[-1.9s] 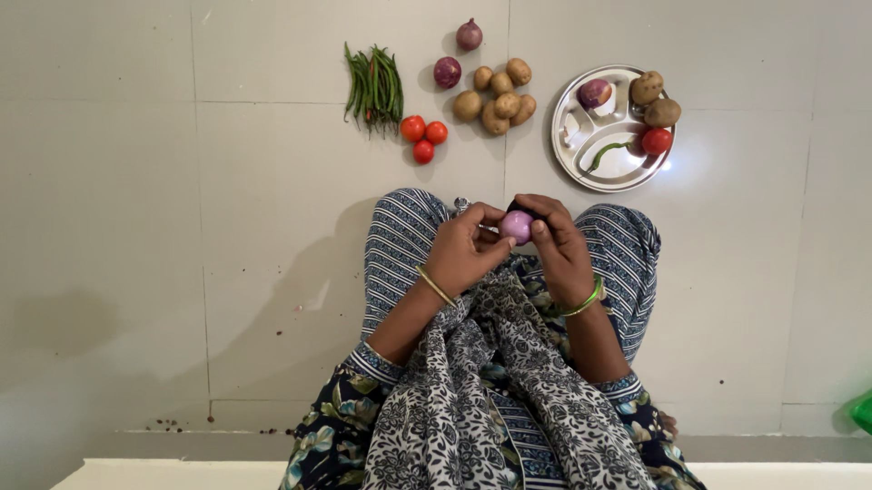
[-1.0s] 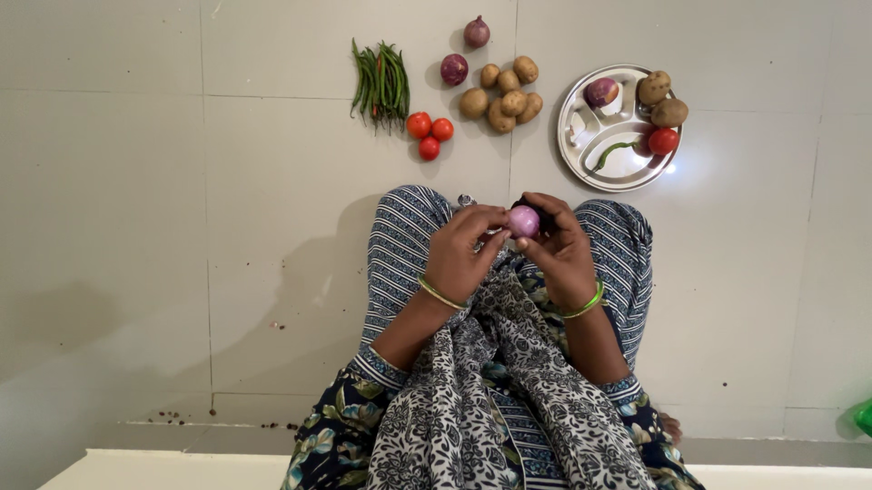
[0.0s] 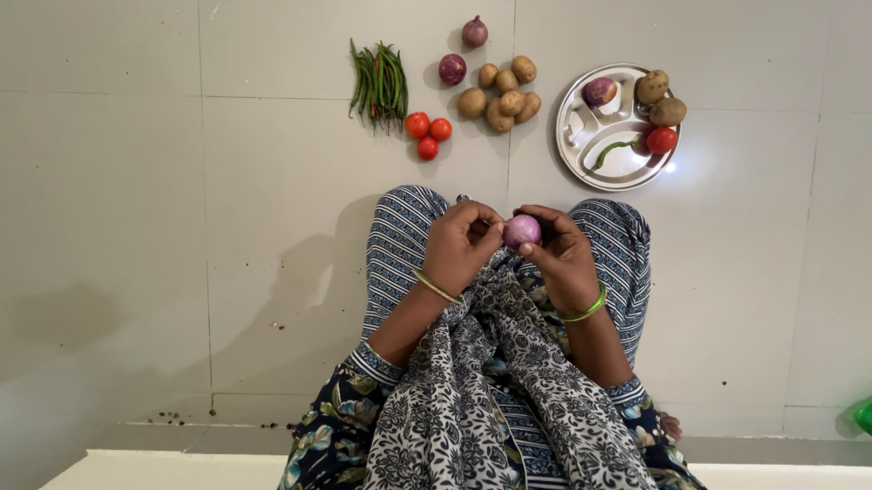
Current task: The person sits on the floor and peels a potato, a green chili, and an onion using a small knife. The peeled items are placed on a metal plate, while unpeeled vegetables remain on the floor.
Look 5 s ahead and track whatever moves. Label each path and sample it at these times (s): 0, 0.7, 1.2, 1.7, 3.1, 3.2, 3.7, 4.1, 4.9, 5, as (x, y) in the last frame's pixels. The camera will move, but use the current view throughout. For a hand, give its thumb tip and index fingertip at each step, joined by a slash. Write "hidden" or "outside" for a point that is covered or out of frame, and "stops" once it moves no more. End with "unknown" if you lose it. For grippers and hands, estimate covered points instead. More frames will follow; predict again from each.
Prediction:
small black cloth: (540, 226) (507, 226) (510, 220) (509, 211) (525, 217) (525, 219) (532, 236) (531, 236) stops
left hand: (502, 227)/(496, 226) (476, 222)/(473, 222) (384, 209)/(379, 202) (525, 261)/(503, 218) (516, 253)/(505, 218) (514, 251)/(500, 216) (515, 255)/(504, 219) (504, 244)/(500, 212) (519, 265)/(519, 230) (516, 260)/(516, 226)
right hand: (519, 249)/(526, 212) (533, 254)/(525, 213) (535, 256)/(534, 212) (517, 257)/(528, 210) (536, 227)/(529, 217) (531, 233)/(528, 223) (524, 236)/(521, 227) (535, 225)/(530, 217) (535, 217)/(520, 215) (540, 216)/(521, 214)

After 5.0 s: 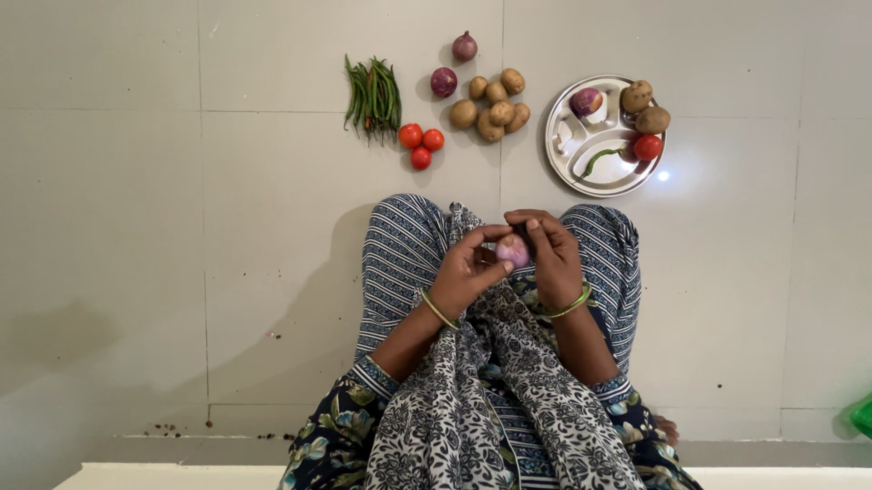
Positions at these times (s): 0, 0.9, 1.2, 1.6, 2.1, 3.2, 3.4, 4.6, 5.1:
peeled pale purple onion: (512, 250) (488, 240) (507, 246) (504, 230) (502, 240) (505, 241) (500, 234) (492, 231) (506, 239)
small black cloth: (523, 234) (514, 239) (517, 226) (525, 227) (524, 234) (518, 231) (507, 219) (513, 238) (517, 227)
left hand: (510, 265)/(509, 231) (498, 257)/(499, 213) (510, 267)/(503, 211) (504, 251)/(500, 209) (510, 256)/(505, 218) (502, 256)/(492, 224) (496, 247)/(487, 220) (496, 242)/(490, 213) (503, 249)/(497, 223)
right hand: (532, 221)/(514, 219) (507, 241)/(508, 224) (526, 224)/(519, 215) (531, 229)/(530, 218) (523, 233)/(518, 219) (529, 221)/(504, 215) (524, 226)/(508, 212) (513, 242)/(511, 227) (530, 227)/(516, 217)

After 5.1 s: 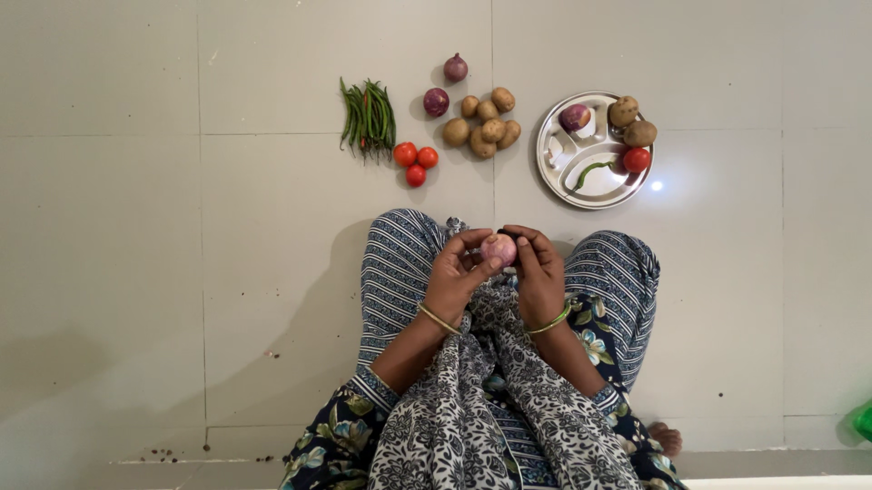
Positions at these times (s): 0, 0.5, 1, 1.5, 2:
small black cloth: (510, 238) (513, 255) (509, 237) (514, 250) (509, 242)
right hand: (522, 238)/(508, 229) (505, 250)/(501, 240) (519, 241)/(508, 230) stops

